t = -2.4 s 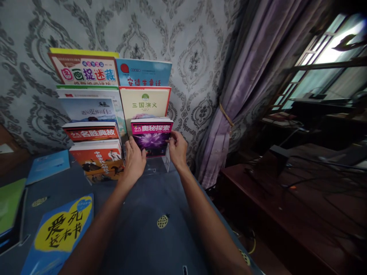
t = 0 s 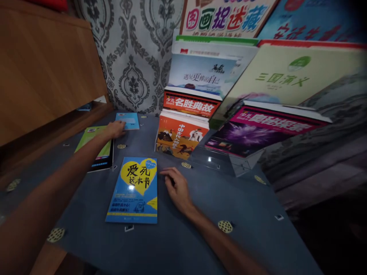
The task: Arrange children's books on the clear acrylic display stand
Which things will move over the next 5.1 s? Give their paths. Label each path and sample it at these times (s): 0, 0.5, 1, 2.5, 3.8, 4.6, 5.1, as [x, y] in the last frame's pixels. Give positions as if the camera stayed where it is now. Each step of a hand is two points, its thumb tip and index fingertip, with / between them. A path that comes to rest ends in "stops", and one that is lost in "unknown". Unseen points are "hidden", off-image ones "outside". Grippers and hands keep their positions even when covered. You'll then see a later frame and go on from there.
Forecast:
blue book with yellow heart: [135, 189] [135, 189] [135, 189] [135, 189] [135, 189] [135, 198] [164, 202]
light blue book: [127, 121] [128, 120] [130, 124] [128, 131] stops
left hand: [125, 132]/[126, 125] [133, 131]/[134, 130] [133, 136]/[135, 136] [106, 154]/[99, 143] [136, 168]/[138, 157] [130, 162]/[127, 163] [142, 159]/[148, 149]
right hand: [167, 176]/[157, 174] [154, 187]/[147, 176] [152, 189]/[147, 176] [148, 197]/[143, 179] [148, 198]/[143, 184] [150, 195]/[141, 183] unknown

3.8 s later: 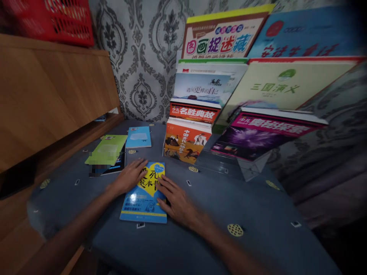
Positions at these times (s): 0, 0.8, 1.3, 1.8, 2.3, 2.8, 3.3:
blue book with yellow heart: [146, 191] [146, 195] [172, 194] [174, 192] [161, 192] [166, 190] [158, 189]
left hand: [145, 171]/[147, 162] [141, 164]/[138, 166] [152, 161]/[157, 153] [156, 171]/[162, 170] [156, 182]/[158, 168] [164, 186]/[157, 165] [156, 197]/[147, 176]

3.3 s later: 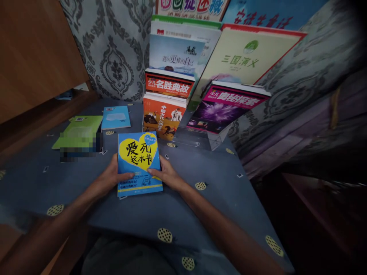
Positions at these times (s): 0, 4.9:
blue book with yellow heart: [139, 163] [148, 182]
left hand: [137, 170]/[128, 153] [114, 131]/[122, 122]
right hand: [147, 171]/[147, 157] [192, 140]/[186, 148]

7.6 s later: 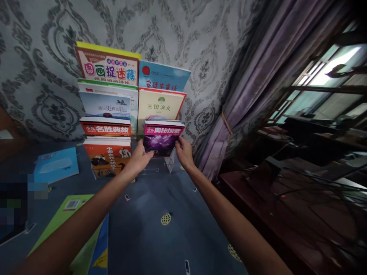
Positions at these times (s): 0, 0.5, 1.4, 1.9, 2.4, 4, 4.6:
dark blue book with Earth cover: [13, 210] [13, 210] [13, 210] [13, 210] [13, 210] outside [63, 254]
right hand: [176, 141]/[171, 142] [173, 143]/[170, 140] [171, 145]/[169, 140] [171, 146]/[168, 142] [175, 149]/[175, 142] [74, 237]/[63, 245] [90, 202]/[72, 220]

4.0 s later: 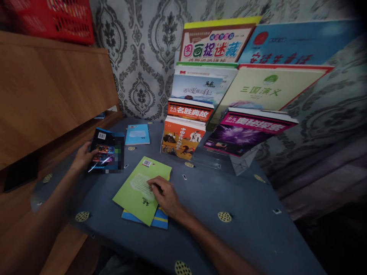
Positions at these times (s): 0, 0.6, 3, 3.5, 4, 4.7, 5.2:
green book with girl on cover: [142, 188] [142, 188] [146, 188] [118, 177] stops
dark blue book with Earth cover: [107, 151] [153, 191] [214, 200] [198, 195] [182, 190] [173, 188] [167, 193]
left hand: [103, 144]/[99, 144] [130, 181]/[140, 186] [142, 182]/[130, 166] [112, 171]/[103, 174] [178, 204]/[174, 171] [161, 183]/[161, 177] [118, 174]/[108, 169]
right hand: [152, 185]/[146, 186] [165, 167]/[152, 174] [190, 177]/[193, 191] unknown

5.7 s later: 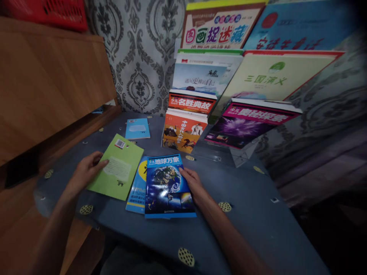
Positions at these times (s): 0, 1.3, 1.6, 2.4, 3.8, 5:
green book with girl on cover: hidden [129, 178] [125, 177] [85, 167] [83, 160] [83, 160]
dark blue book with Earth cover: [168, 185] [175, 186] [169, 185] hidden [120, 172] [120, 172]

